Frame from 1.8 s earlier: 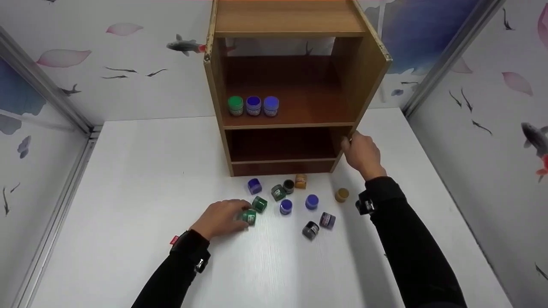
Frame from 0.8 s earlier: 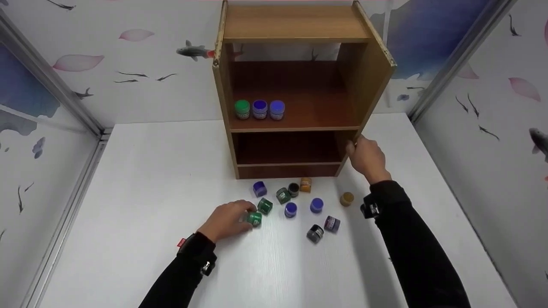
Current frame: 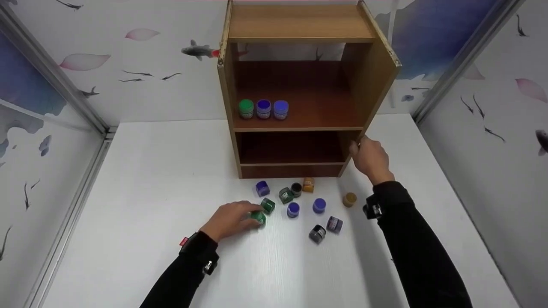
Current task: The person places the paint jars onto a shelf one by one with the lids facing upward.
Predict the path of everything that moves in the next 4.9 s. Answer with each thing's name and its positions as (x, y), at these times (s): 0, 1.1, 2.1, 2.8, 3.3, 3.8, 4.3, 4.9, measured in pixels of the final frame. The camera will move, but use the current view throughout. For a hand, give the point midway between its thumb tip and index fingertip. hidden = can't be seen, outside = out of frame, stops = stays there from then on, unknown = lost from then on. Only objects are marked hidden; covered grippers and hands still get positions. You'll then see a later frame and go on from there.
light green paint jar: (258, 219) (259, 211) (279, 181) (300, 151) (303, 122) (301, 113) stops
left hand: (265, 218) (269, 209) (289, 180) (310, 150) (314, 121) (312, 111) (311, 110) (305, 109)

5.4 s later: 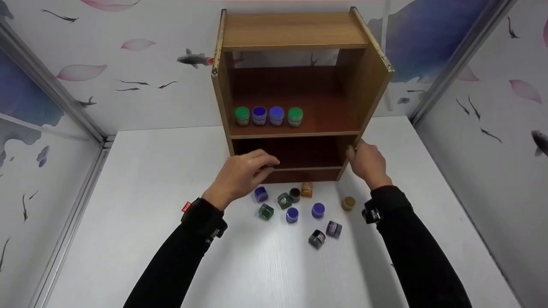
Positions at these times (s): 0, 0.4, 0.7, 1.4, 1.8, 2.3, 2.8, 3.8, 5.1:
left hand: (280, 168) (268, 200) (268, 206) (271, 211) (271, 212) (271, 215) (271, 215) (276, 210) (280, 209)

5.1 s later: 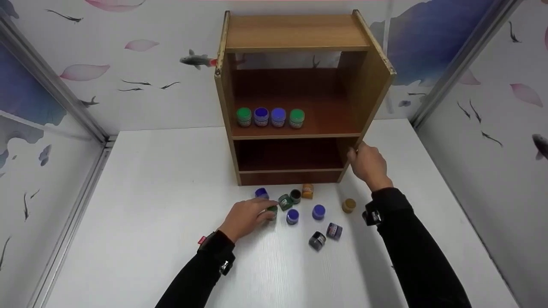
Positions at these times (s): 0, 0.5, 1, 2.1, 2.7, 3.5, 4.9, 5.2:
dark green paint jar: (271, 212) (271, 206) (275, 200) (290, 178) (308, 162) (319, 134) (315, 119) (315, 119)
left hand: (281, 210) (281, 204) (284, 199) (299, 178) (317, 163) (328, 134) (324, 119) (324, 119)

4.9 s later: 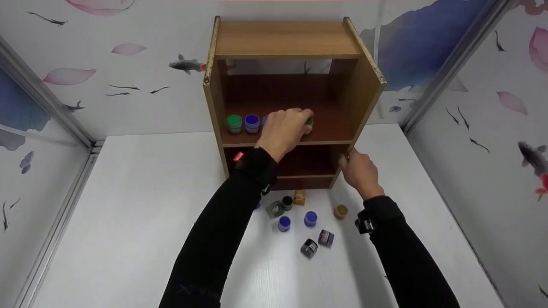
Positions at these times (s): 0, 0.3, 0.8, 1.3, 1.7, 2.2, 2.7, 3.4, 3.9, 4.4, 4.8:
left hand: (315, 126) (315, 126) (313, 118) (296, 132) (283, 168) (264, 196) (257, 202) stops

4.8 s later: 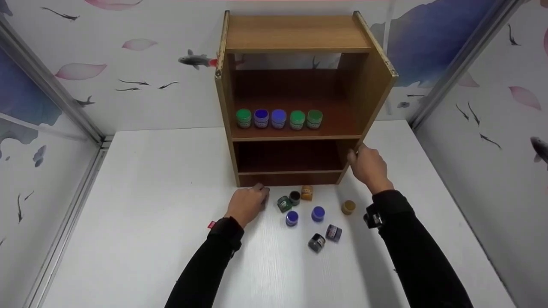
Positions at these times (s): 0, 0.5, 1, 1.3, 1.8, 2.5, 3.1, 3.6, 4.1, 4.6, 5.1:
dark blue paint jar: (262, 200) (262, 201) (262, 200) (261, 199) (261, 196) (261, 194) (262, 195) (266, 193) (271, 187) (281, 183) (293, 175)
left hand: (269, 198) (269, 202) (268, 201) (267, 200) (269, 195) (269, 193) (271, 194) (272, 191) (279, 187) (288, 182) (300, 175)

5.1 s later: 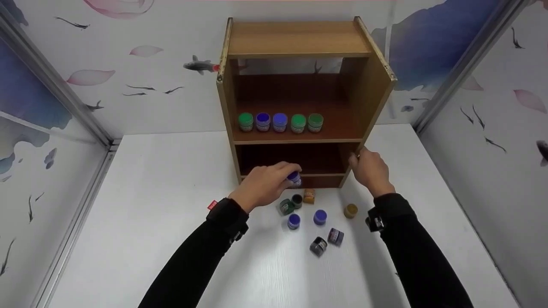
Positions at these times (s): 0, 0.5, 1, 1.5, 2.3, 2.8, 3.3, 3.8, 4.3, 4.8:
dark blue paint jar: (294, 178) (309, 172) (328, 158) (334, 136) (333, 124) stops
left hand: (301, 179) (317, 172) (335, 157) (340, 136) (338, 121) (339, 123) (342, 123) (334, 117) (321, 135) (301, 179)

